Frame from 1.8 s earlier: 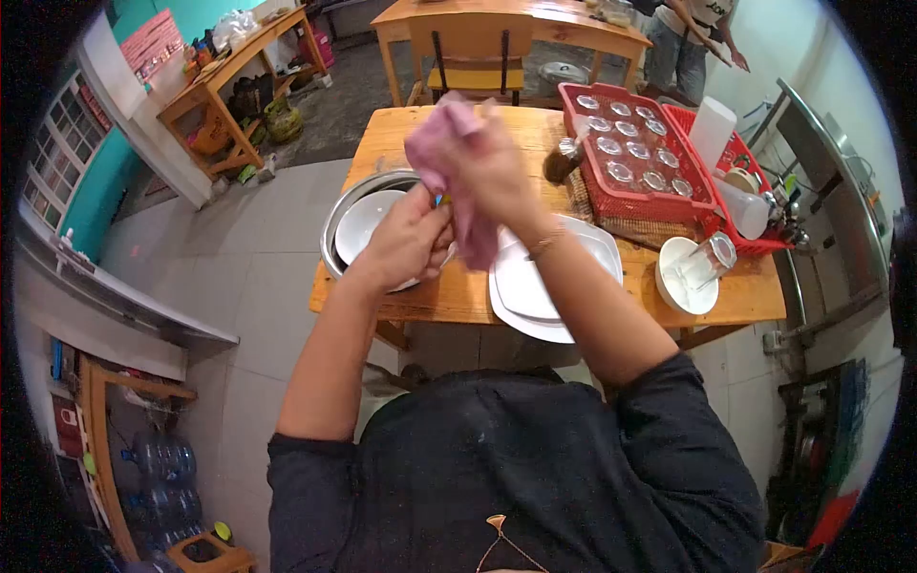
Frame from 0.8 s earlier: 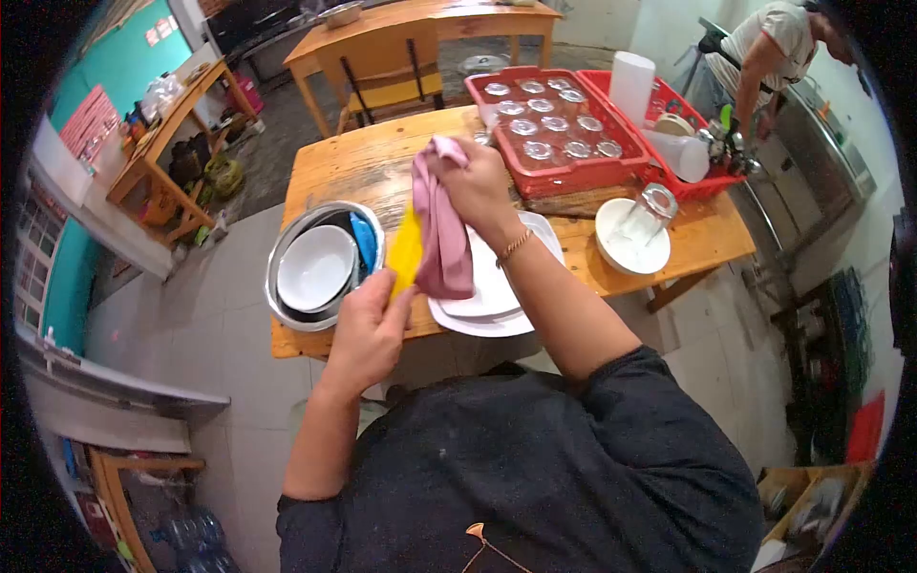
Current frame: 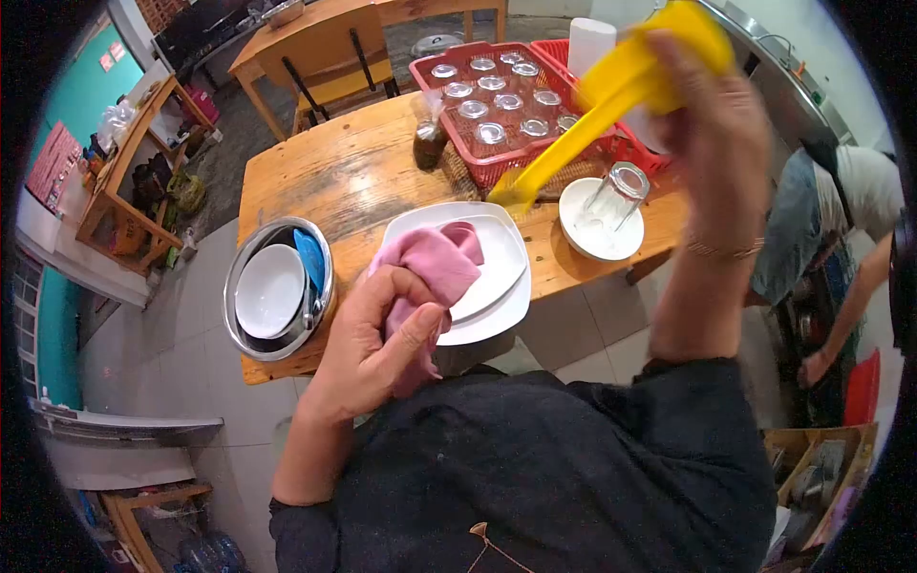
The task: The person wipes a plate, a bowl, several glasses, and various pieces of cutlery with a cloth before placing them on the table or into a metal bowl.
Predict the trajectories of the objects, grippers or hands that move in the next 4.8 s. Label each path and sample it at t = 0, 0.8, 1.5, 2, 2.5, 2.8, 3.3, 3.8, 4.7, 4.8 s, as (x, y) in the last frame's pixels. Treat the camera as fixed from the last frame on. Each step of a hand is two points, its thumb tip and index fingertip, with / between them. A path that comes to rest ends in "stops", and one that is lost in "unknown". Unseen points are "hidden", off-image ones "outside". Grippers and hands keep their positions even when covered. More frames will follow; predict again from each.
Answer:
pink cloth: (427, 279) (328, 286) (337, 284) (351, 280) (340, 289) (342, 293) (353, 288) (327, 294) (436, 294) (434, 293)
yellow plastic spatula: (619, 97) (718, 101) (720, 78) (713, 103) (709, 116) (714, 118) (713, 116) (703, 120) (697, 128) (697, 128)
left hand: (430, 305)/(429, 304) (329, 302)/(318, 301) (339, 302)/(329, 303) (355, 298)/(344, 298) (346, 310)/(334, 309) (345, 311)/(334, 310) (358, 308)/(347, 311) (326, 305)/(314, 304) (253, 290)/(245, 260) (263, 285)/(261, 248)
right hand: (662, 34)/(639, 35) (724, 94)/(727, 91) (725, 58)/(728, 59) (719, 93)/(719, 91) (718, 108)/(717, 101) (722, 110)/(720, 102) (715, 116)/(725, 120) (706, 96)/(711, 102) (441, 254)/(417, 261) (443, 260)/(418, 268)

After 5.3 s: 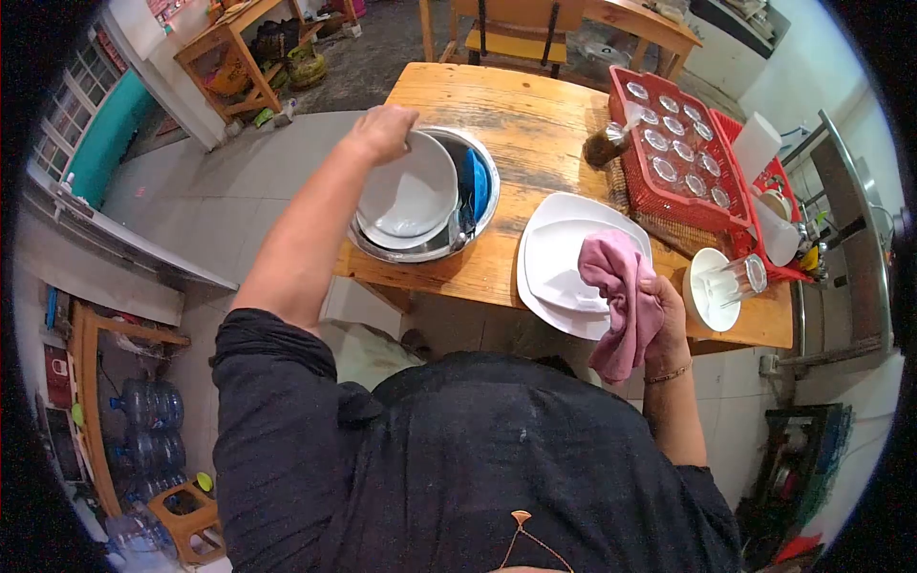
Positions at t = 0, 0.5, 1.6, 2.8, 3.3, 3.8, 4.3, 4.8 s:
pink cloth: (620, 298) (590, 263) (415, 221) (457, 77) (531, 175) (539, 114) (528, 133) (545, 145)
white ceramic bowl: (407, 183) (398, 150) (372, 163) (389, 161) (444, 175) (429, 133) (432, 176) (470, 185)
left hand: (402, 145)/(402, 130) (368, 151)/(374, 117) (341, 156)/(379, 142) (360, 129)/(394, 117) (376, 129)/(404, 115) (380, 97)/(392, 85) (371, 132)/(403, 119) (465, 180)/(452, 144)
right hand: (646, 281)/(618, 268) (627, 232)/(593, 226) (397, 127)/(409, 116) (404, 153)/(404, 143) (463, 95)/(453, 103) (546, 137)/(544, 102) (547, 110)/(547, 105) (490, 70)/(483, 81)

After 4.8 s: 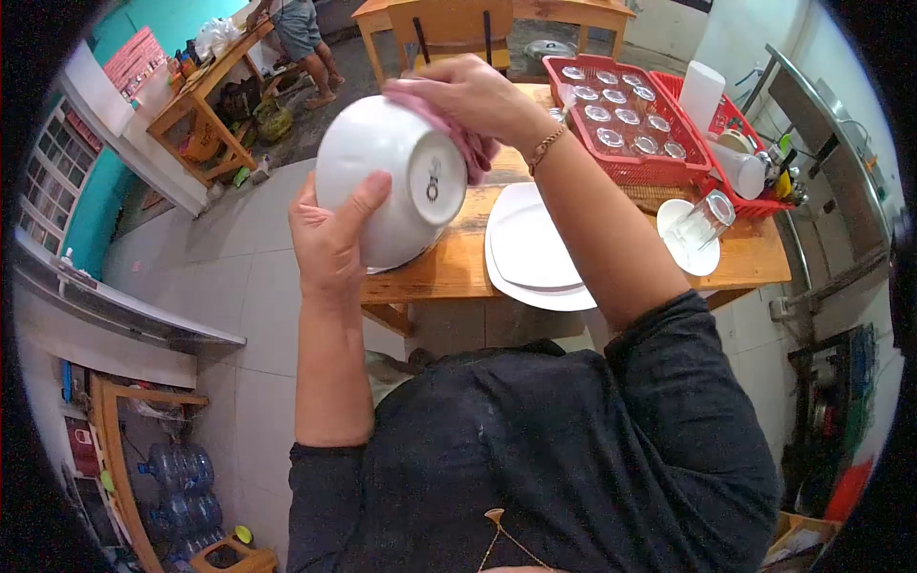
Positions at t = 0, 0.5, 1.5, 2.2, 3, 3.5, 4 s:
pink cloth: (461, 136) (462, 273) (695, 300) (715, 265) (793, 355) (777, 339) (725, 290)
white ceramic bowl: (390, 178) (459, 117) (615, 191) (621, 210) (698, 227) (689, 234) (688, 230)
tall clear drinking glass: (704, 222) (704, 222) (704, 222) (704, 219) (814, 304) (795, 289) (720, 236)
left hand: (385, 174)/(375, 152) (505, 162)/(474, 165) (634, 217)/(629, 198) (637, 234)/(627, 224) (689, 261)/(695, 259) (685, 275)/(684, 267) (625, 150)/(623, 142)
right hand: (397, 88)/(400, 99) (474, 171)/(449, 187) (704, 263)/(701, 243) (701, 212)/(720, 196) (844, 334)/(829, 320) (826, 313)/(818, 300) (744, 251)/(754, 214)

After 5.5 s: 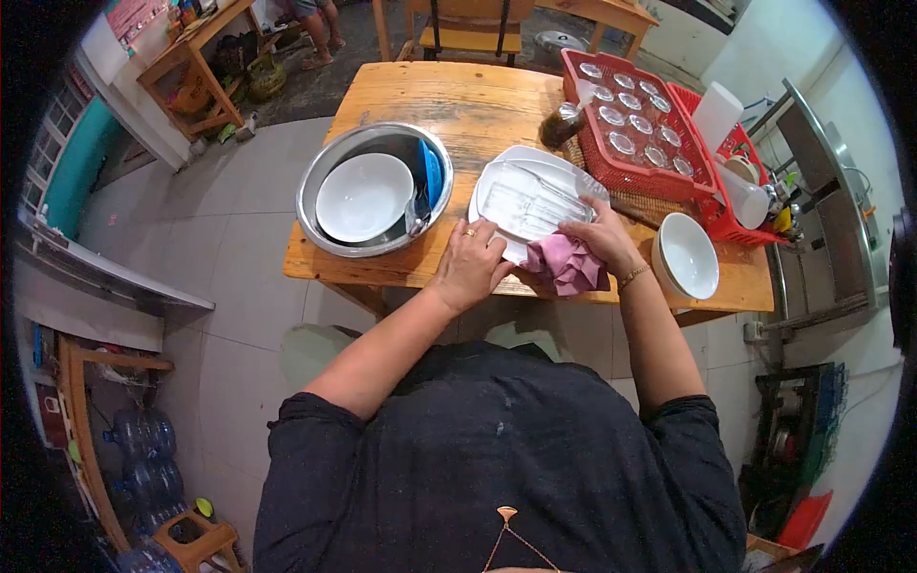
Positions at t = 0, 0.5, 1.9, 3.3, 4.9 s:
pink cloth: (565, 264) (577, 266) (592, 295) (534, 164) (371, 206)
white bowl with rooster print: (364, 198) (364, 198) (353, 189) (344, 162) (318, 154)
left hand: (509, 268)/(498, 248) (501, 260)/(499, 247) (387, 235)/(387, 217) (299, 128)/(323, 125) (278, 141)/(295, 128)
right hand: (562, 225)/(576, 200) (584, 219)/(606, 195) (609, 239)/(600, 240) (594, 124)/(571, 102) (389, 155)/(382, 155)

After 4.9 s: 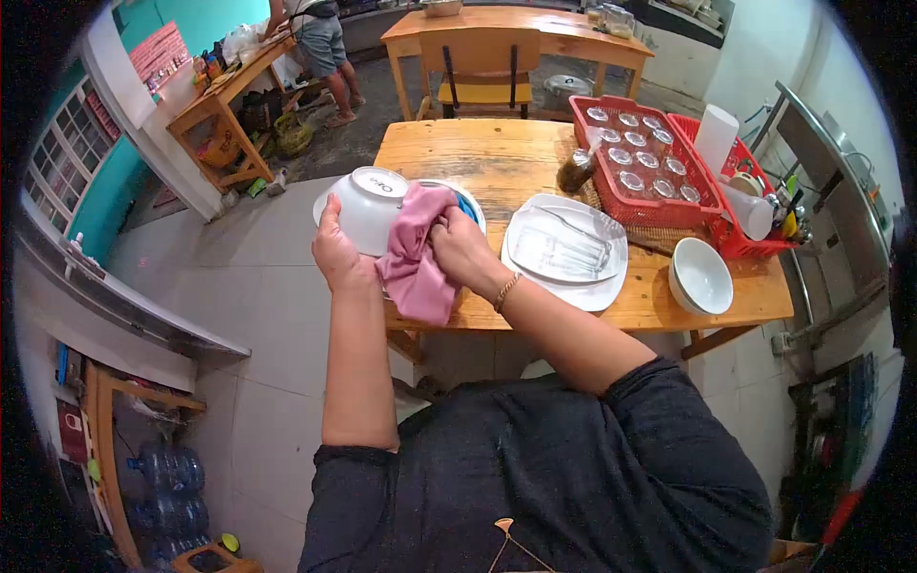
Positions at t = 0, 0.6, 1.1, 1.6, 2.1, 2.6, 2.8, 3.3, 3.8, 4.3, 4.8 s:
pink cloth: (417, 255) (388, 189) (469, 184) (483, 208) (437, 262) (461, 208) (456, 184) (427, 287) (477, 287) (494, 279) (537, 333)
white bowl with rooster print: (367, 209) (417, 240) (425, 233) (431, 236) (425, 216) (436, 204) (438, 226) (445, 217) (443, 242) (486, 211) (527, 281)
left hand: (333, 197)/(345, 186) (380, 198)/(386, 178) (383, 213)/(402, 196) (373, 203)/(396, 190) (393, 213)/(415, 207) (395, 195)/(420, 185) (403, 201)/(415, 184) (401, 195)/(425, 196) (411, 230)/(419, 208) (461, 237)/(464, 221) (494, 233)/(514, 239)
right hand: (431, 210)/(424, 210) (399, 168)/(408, 151) (477, 163)/(462, 155) (466, 191)/(446, 176) (443, 290)/(412, 255) (434, 262)/(416, 217) (443, 224)/(425, 198) (447, 304)/(435, 263) (491, 293)/(483, 276) (512, 294)/(509, 273) (565, 342)/(564, 331)

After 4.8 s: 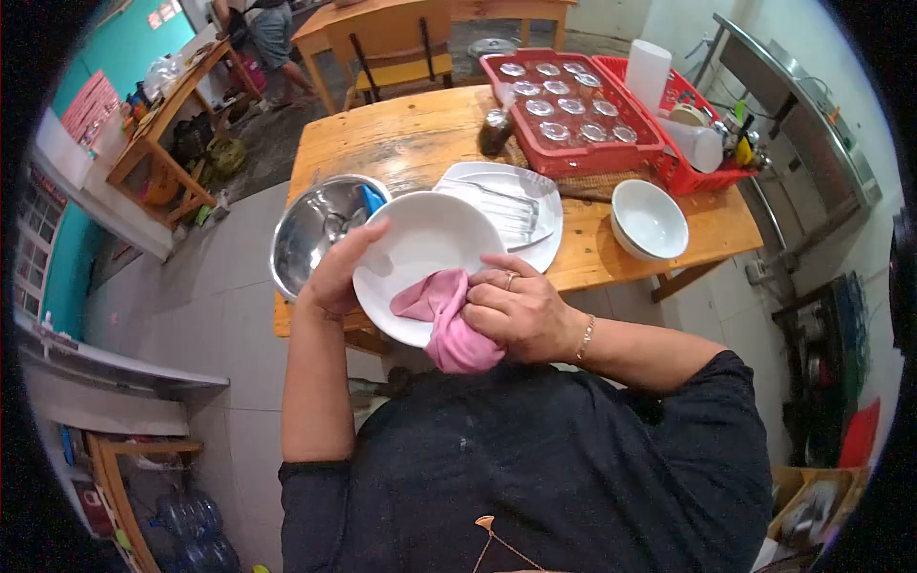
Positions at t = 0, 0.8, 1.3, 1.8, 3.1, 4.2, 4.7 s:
pink cloth: (450, 319) (649, 243) (654, 241) (664, 234) (354, 150) (372, 167) (356, 285)
white bowl with rooster print: (428, 266) (654, 215) (640, 209) stops
bunch of steel knives and forks: hidden (338, 267) (338, 267) (343, 272) (372, 270) (354, 249) (304, 236)
left hand: (383, 223)/(412, 223) (307, 218)/(310, 221) (332, 241)/(319, 249) (349, 258)/(340, 264) (372, 208)/(378, 216) (363, 212)/(365, 217) (300, 210)/(297, 201)
right hand: (484, 324)/(480, 313) (666, 257)/(660, 226) (656, 262)/(654, 228) (659, 235)/(673, 218) (334, 161)/(335, 139) (345, 162)/(346, 155) (327, 259)/(329, 261)

